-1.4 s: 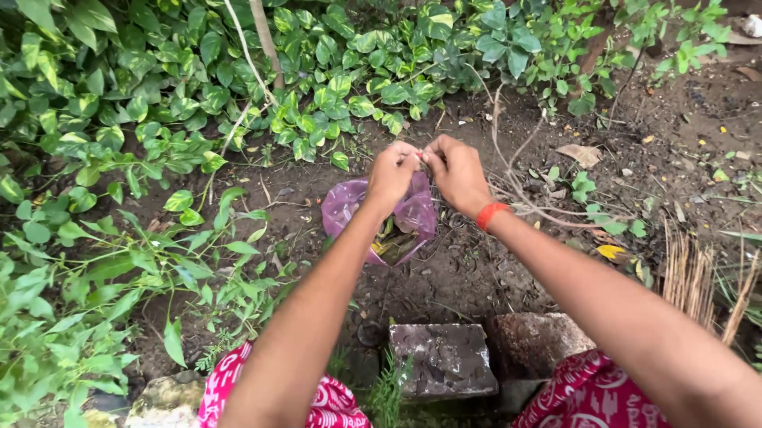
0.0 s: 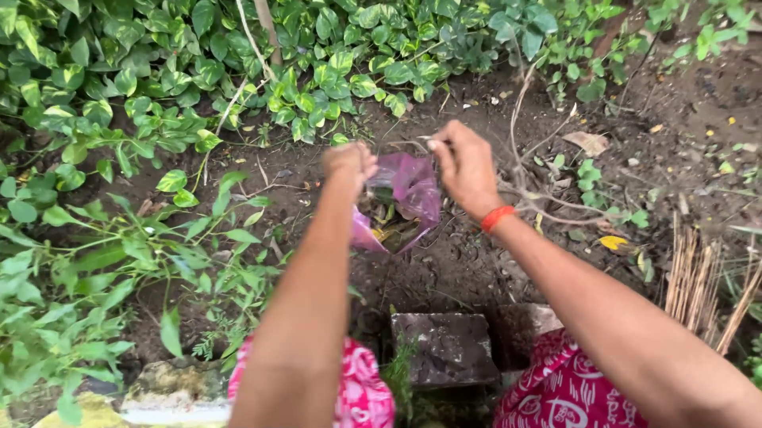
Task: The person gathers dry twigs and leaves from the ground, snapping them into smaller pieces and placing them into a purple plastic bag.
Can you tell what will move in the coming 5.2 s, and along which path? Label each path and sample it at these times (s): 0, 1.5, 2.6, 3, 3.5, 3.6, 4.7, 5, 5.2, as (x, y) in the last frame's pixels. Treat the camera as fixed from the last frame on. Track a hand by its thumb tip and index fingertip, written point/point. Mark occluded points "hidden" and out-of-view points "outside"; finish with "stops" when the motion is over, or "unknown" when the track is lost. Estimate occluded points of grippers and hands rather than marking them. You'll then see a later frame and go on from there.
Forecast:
long dry branching twig: (519, 178) (524, 157) (491, 134) (507, 133) (502, 118) (492, 119) (488, 129) stops
left hand: (365, 145)/(368, 145) (449, 198)/(448, 180) (429, 149)/(428, 148) (461, 154)/(463, 161) (460, 140)/(449, 140) (447, 136)/(444, 129) (462, 150)/(456, 145) (461, 149)/(453, 147) (444, 157)/(449, 150)
right hand: (434, 141)/(442, 142) (449, 125)/(450, 122) (467, 153)/(456, 142) (483, 136)/(471, 130) (474, 126)/(472, 120) (475, 131)/(471, 126) (477, 140)/(471, 135) (478, 143)/(470, 139) (476, 146)/(467, 142)

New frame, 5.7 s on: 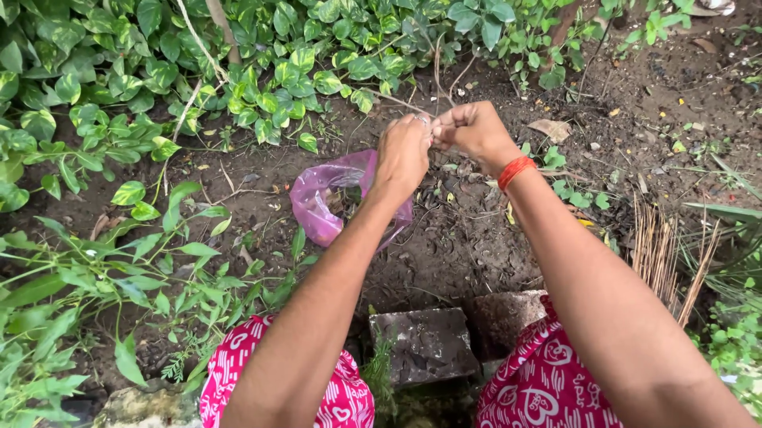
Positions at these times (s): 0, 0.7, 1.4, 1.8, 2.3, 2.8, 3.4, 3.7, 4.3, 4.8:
long dry branching twig: (452, 117) (449, 118) (463, 110) (463, 104) (462, 104) (455, 116) (454, 136) (445, 132) (454, 136) (458, 138)
left hand: (424, 137)/(426, 122) (420, 132)/(419, 137) (442, 136)/(439, 132) (332, 129)/(341, 132) (318, 166)/(326, 160) (408, 118)/(407, 86) (398, 136)/(399, 130) (402, 137)/(408, 130) (407, 131)/(406, 131) (422, 131)/(420, 130)
right hand: (435, 129)/(430, 130) (438, 128)/(431, 124) (455, 117)/(454, 117) (454, 114)/(455, 116) (452, 114)/(455, 119) (450, 133)/(447, 130) (445, 118)/(439, 112) (436, 142)/(442, 147) (430, 133)/(437, 137) (431, 127)/(440, 132)

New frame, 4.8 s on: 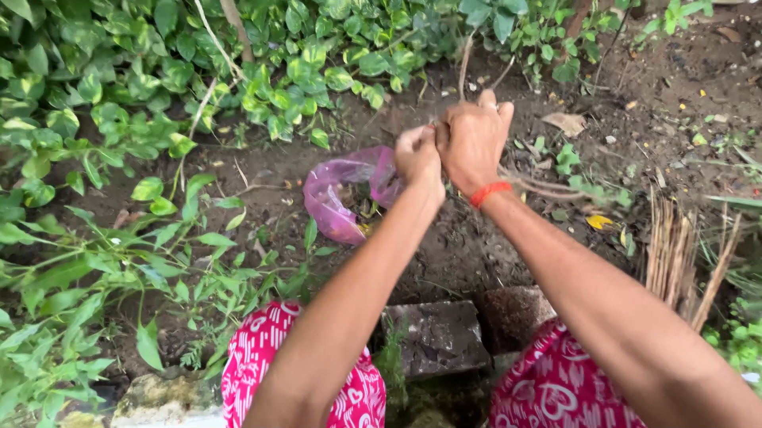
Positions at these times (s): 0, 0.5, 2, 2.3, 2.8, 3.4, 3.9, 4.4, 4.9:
long dry branching twig: (467, 137) (458, 139) (461, 132) (460, 135) (459, 137) (466, 131) (452, 135) stops
left hand: (430, 130)/(428, 129) (415, 138)/(415, 134) (424, 132)/(425, 130) (419, 142)/(416, 141) (429, 147)/(433, 142) (350, 141)/(349, 134) (345, 176)/(344, 174) (401, 135)/(395, 117) (408, 152)/(410, 140)
right hand: (439, 127)/(448, 131) (443, 140)/(439, 138) (445, 133)/(437, 121) (437, 144)/(440, 138) (448, 142)/(446, 139) (451, 142)/(455, 138) (439, 145)/(440, 141) (433, 151)/(433, 144) (432, 150)/(433, 142)

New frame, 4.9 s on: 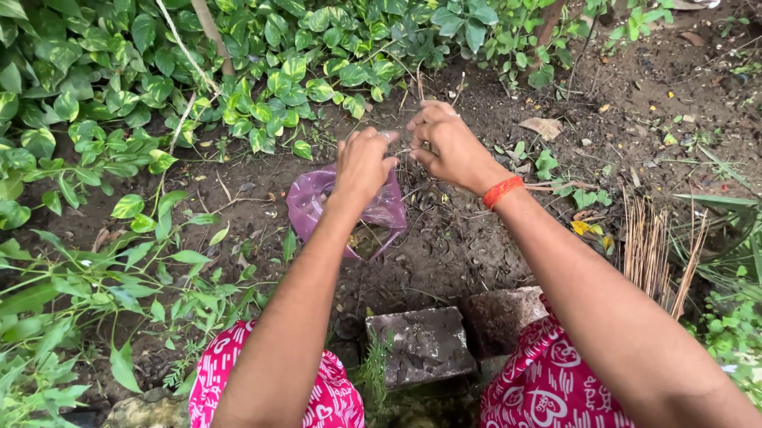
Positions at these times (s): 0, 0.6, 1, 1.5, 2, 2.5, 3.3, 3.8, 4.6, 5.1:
long dry branching twig: (435, 143) (430, 148) (434, 161) (432, 174) (436, 194) (428, 188) (423, 178) (419, 174) (426, 184) (424, 184)
left hand: (393, 159)/(395, 147) (390, 144)/(393, 142) (376, 151)/(379, 148) (369, 143)/(375, 142) (347, 142)/(343, 136) (400, 167)/(401, 166) (398, 164)/(401, 163) (395, 151)/(396, 148) (399, 167)/(394, 167) (391, 164)/(395, 166)
right hand: (416, 157)/(416, 149) (425, 115)/(430, 92) (421, 153)/(436, 170) (422, 178)/(429, 193) (430, 193)/(438, 209) (424, 186)/(430, 196) (415, 164)/(426, 168) (407, 160)/(419, 164) (417, 173)/(423, 184) (418, 177)/(427, 184)

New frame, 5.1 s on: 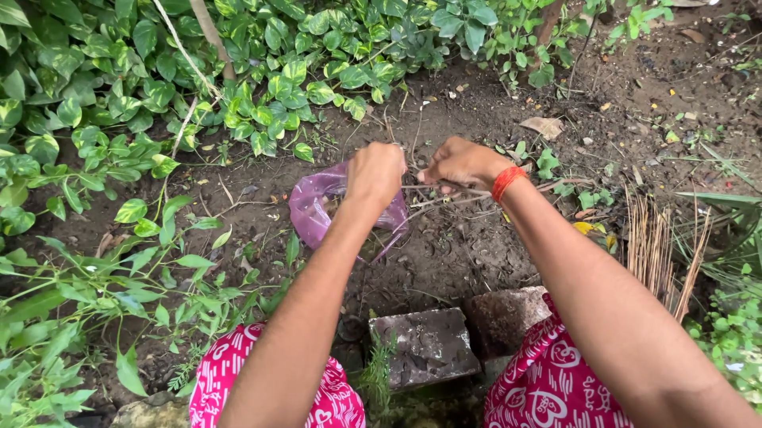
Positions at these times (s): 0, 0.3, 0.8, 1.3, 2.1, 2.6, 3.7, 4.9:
long dry branching twig: (426, 184) (424, 182) (420, 179) (422, 173) (439, 165) (435, 115) (453, 130) (456, 131)
left hand: (394, 165)/(397, 167) (401, 175)/(407, 178) (388, 156)/(390, 159) (391, 156)/(395, 156) (391, 163)/(392, 166) (387, 163)/(391, 168) (409, 148)/(413, 151) (409, 157)/(411, 153)
right hand: (420, 178)/(429, 185) (420, 173)/(434, 177) (408, 169)/(424, 177) (415, 163)/(427, 172) (434, 149)/(432, 155) (436, 116)/(450, 122) (447, 172)/(447, 181) (467, 180)/(470, 188)

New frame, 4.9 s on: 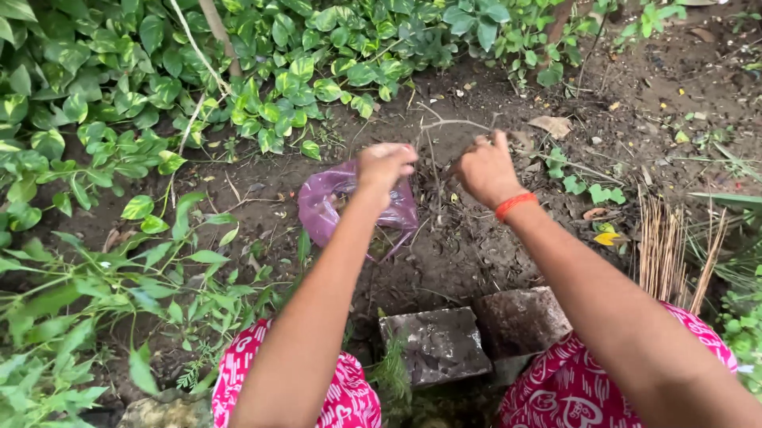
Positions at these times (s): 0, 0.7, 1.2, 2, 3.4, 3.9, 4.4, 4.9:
long dry branching twig: (458, 126) (464, 158) (463, 154) (445, 122) (460, 114) (449, 129) (459, 141) (477, 181)
left hand: (411, 152)/(413, 148) (427, 192)/(429, 191) (440, 171)/(445, 172) (425, 160)/(437, 160) (403, 144)/(414, 142) (411, 163)/(402, 171) (426, 130)/(426, 155) (404, 116)/(424, 122)
right hand: (469, 175)/(472, 183) (480, 183)/(475, 179) (470, 170)/(463, 162) (439, 152)/(441, 145) (423, 148)/(418, 144) (436, 162)/(427, 160) (440, 132)/(442, 147) (424, 122)/(423, 140)

